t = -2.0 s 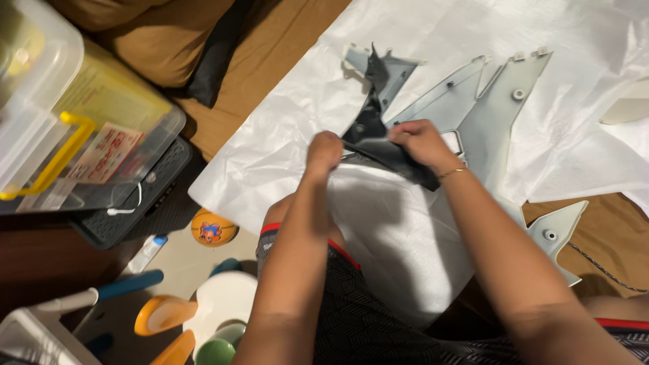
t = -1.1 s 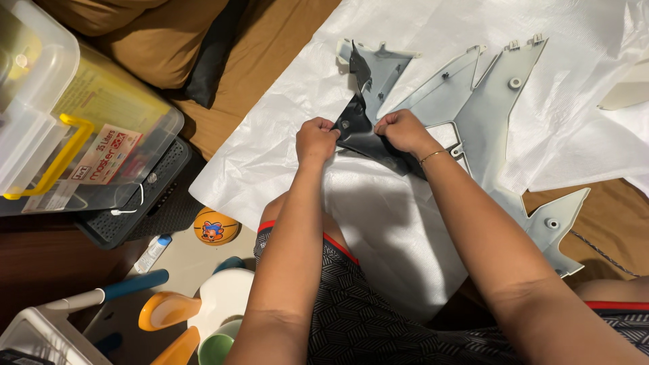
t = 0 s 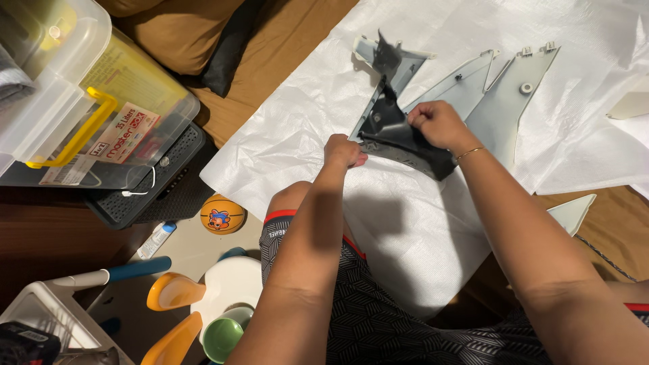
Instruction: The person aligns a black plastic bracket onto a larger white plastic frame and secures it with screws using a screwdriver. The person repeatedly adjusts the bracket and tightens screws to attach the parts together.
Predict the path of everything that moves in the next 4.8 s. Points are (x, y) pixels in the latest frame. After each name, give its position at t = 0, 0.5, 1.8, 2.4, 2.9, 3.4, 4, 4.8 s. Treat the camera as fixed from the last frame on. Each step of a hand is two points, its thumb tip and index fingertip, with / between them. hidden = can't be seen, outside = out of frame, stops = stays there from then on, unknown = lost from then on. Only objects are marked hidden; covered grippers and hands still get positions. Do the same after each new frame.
black plastic bracket: (391, 122) (415, 109) (402, 110) (402, 112) (408, 112) (437, 122) (404, 229) (399, 221)
left hand: (354, 149)/(348, 138) (370, 140)/(356, 134) (364, 130)/(349, 130) (368, 133)/(353, 131) (370, 131)/(354, 130) (380, 144)/(357, 130) (374, 155)/(362, 158) (372, 158)/(377, 147)
right hand: (414, 118)/(412, 121) (439, 110)/(437, 115) (425, 116)/(422, 122) (425, 119)/(424, 124) (431, 123)/(429, 128) (460, 136)/(456, 140) (434, 225)/(429, 226) (388, 165)/(383, 151)

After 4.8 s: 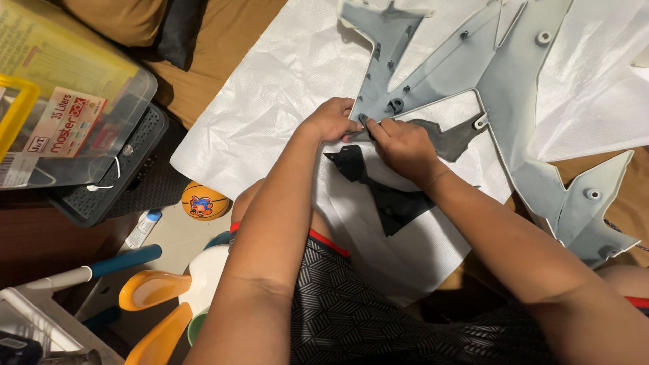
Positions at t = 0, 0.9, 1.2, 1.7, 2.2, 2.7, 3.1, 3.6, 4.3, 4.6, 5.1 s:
black plastic bracket: (390, 201) (390, 201) (390, 201) (390, 201) (390, 201) (390, 201) (379, 210) (431, 73) (367, 80) (366, 82) (382, 84)
large white plastic frame: (505, 81) (510, 80) (511, 80) (514, 76) (517, 77) (516, 78) (512, 75) (526, 67) (514, 73) stops
left hand: (360, 129)/(365, 115) (357, 125)/(368, 108) (362, 120)/(367, 107) (374, 116)/(369, 100) (372, 118)/(364, 100) (371, 119)/(366, 100) (370, 116)/(366, 98) (369, 116)/(365, 98) (370, 115)/(366, 99) (371, 116)/(359, 95) (370, 118)/(357, 93)
right hand: (377, 137)/(369, 122) (381, 136)/(370, 117) (382, 136)/(371, 117) (385, 135)/(374, 110) (396, 146)/(391, 143) (401, 163)/(391, 152) (393, 220)/(387, 201) (444, 78)/(447, 86) (383, 73)/(383, 64) (381, 73)/(379, 63) (401, 77)/(399, 69)

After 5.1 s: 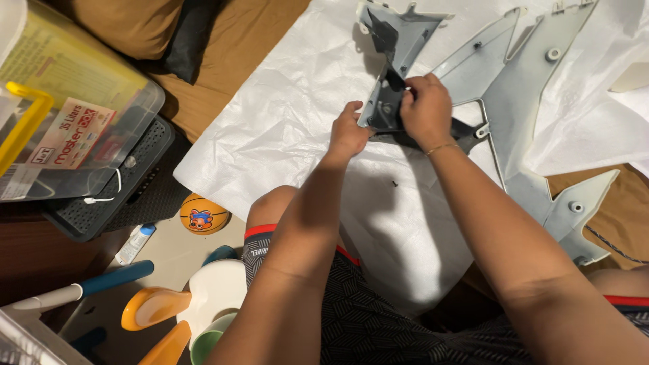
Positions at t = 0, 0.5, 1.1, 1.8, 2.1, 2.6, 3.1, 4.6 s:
black plastic bracket: (390, 99) (383, 115) (389, 107) (387, 107) (386, 110) (387, 110) (385, 110) (387, 116)
right hand: (407, 93)/(405, 85) (401, 109)/(398, 100) (405, 100)/(403, 92) (401, 100)/(399, 94) (401, 102)/(400, 100) (402, 102)/(399, 97) (402, 99)/(400, 99) (402, 108)/(398, 102)

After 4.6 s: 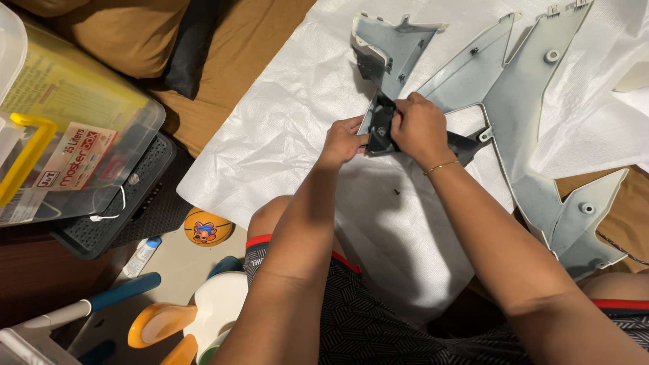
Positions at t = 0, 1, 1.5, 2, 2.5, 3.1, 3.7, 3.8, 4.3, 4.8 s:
black plastic bracket: (382, 122) (379, 117) (391, 109) outside outside hidden hidden hidden hidden hidden
large white plastic frame: (513, 97) (513, 98) (518, 98) (539, 11) outside hidden hidden hidden hidden hidden
left hand: (372, 135)/(367, 118) (372, 136)/(368, 117) (383, 127)/(379, 109) (471, 94)/(452, 58) outside unknown
right hand: (397, 113)/(394, 108) (394, 105)/(394, 103) (405, 104)/(407, 104) (579, 63)/(576, 51) outside unknown

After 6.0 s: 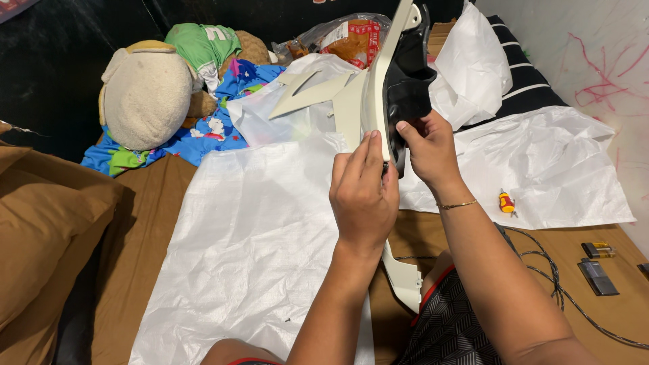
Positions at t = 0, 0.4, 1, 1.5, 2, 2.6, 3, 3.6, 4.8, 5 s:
black plastic bracket: (409, 89) (401, 92) (258, 174) (228, 210) (208, 248) (206, 263) (218, 255) (206, 268) (209, 274) (210, 273)
large white plastic frame: (375, 114) (361, 127) (296, 170) (260, 219) (244, 235) (258, 231) (261, 227) (271, 221) stops
left hand: (387, 164)/(376, 129) (356, 157)/(340, 130) (243, 234)/(217, 221) (217, 270)/(190, 260) (192, 287)/(178, 281) (200, 295)/(198, 287) (194, 289)/(209, 288) (198, 280)/(208, 274) stops
right hand: (400, 123)/(396, 114) (392, 123)/(389, 115) (263, 183)/(259, 178) (235, 218)/(234, 217) (213, 239)/(219, 237) (209, 254)/(213, 249) (221, 243)/(226, 239) (209, 254)/(212, 250) (210, 265)/(214, 259) (210, 263)/(213, 258)

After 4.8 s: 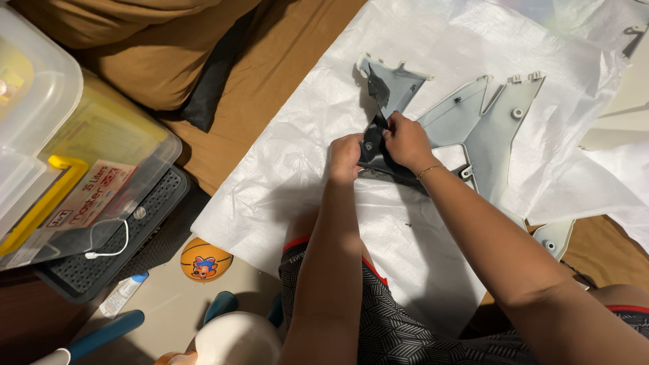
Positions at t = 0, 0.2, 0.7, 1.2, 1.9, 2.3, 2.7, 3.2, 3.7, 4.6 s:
black plastic bracket: (375, 140) (377, 140) (380, 149) (380, 152) (380, 153) (387, 152) stops
large white plastic frame: (489, 140) (490, 139) (493, 141) (494, 142) (497, 143) (498, 142) (501, 145) (501, 143) (504, 143) (501, 148)
left hand: (361, 136)/(369, 134) (364, 137)/(368, 133) (367, 138)/(369, 131) (370, 140)/(368, 134) (369, 141)/(368, 136) (366, 142)/(370, 135) (369, 142)/(370, 133) stops
right hand: (385, 133)/(391, 129) (387, 131)/(392, 127) (380, 118)/(386, 118) (383, 122)/(387, 121) (374, 127)/(385, 122) (385, 126)/(400, 111) (373, 109)/(395, 99) (376, 108)/(395, 88) (377, 108)/(395, 97) (396, 195)/(413, 159)

